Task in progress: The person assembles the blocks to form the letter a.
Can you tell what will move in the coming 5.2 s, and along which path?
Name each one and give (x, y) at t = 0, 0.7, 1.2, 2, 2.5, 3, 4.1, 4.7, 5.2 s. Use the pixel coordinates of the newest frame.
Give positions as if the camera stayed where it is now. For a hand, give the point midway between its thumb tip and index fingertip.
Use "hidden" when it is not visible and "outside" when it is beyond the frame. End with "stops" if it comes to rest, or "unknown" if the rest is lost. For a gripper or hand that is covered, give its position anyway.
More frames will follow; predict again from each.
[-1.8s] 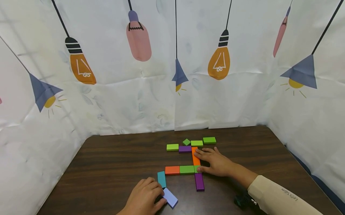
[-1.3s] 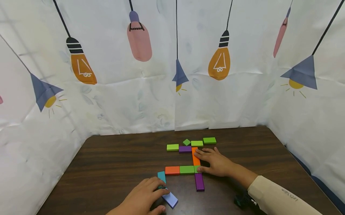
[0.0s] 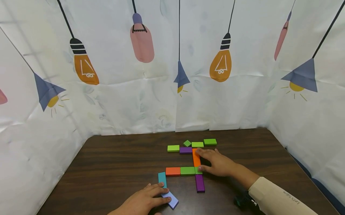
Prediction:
green rectangular block: (210, 142) (208, 142) (211, 143) (215, 148) (211, 153) (206, 161) (197, 176) (192, 186) (189, 194)
right hand: (192, 160) (205, 145) (208, 146) (212, 152) (209, 157) (204, 164) (196, 179) (190, 190) (186, 198)

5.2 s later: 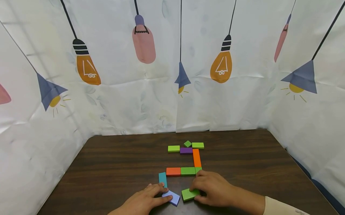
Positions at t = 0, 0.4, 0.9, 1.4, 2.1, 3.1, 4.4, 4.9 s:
small green square block: (188, 143) (188, 143) (188, 143) (188, 143) (188, 143) (187, 143) (207, 137) (213, 139)
right hand: (187, 198) (186, 203) (185, 206) (185, 202) (194, 163) (184, 148) (205, 140) (210, 143)

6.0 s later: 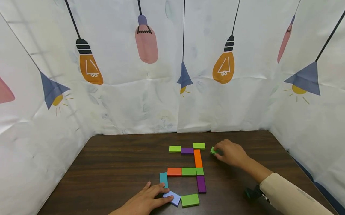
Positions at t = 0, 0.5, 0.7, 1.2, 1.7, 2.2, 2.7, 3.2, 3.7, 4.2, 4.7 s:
small green square block: (214, 151) (212, 158) (211, 162) (209, 173) (206, 183) (204, 193) (204, 197) stops
right hand: (211, 155) (210, 163) (209, 168) (206, 179) (203, 190) (201, 200) (201, 205) (201, 206) (201, 207) (201, 181) (202, 150)

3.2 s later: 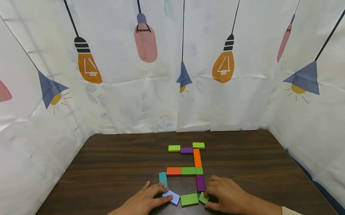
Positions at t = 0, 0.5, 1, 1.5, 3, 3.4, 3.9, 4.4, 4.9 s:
lime green rectangular block: (198, 145) (198, 145) (198, 145) (198, 145) (204, 144) (210, 147) (215, 159) (217, 173) (217, 185)
right hand: (200, 206) (200, 206) (201, 180) (201, 150) (201, 146) (208, 151) (213, 163) (214, 178) (214, 191)

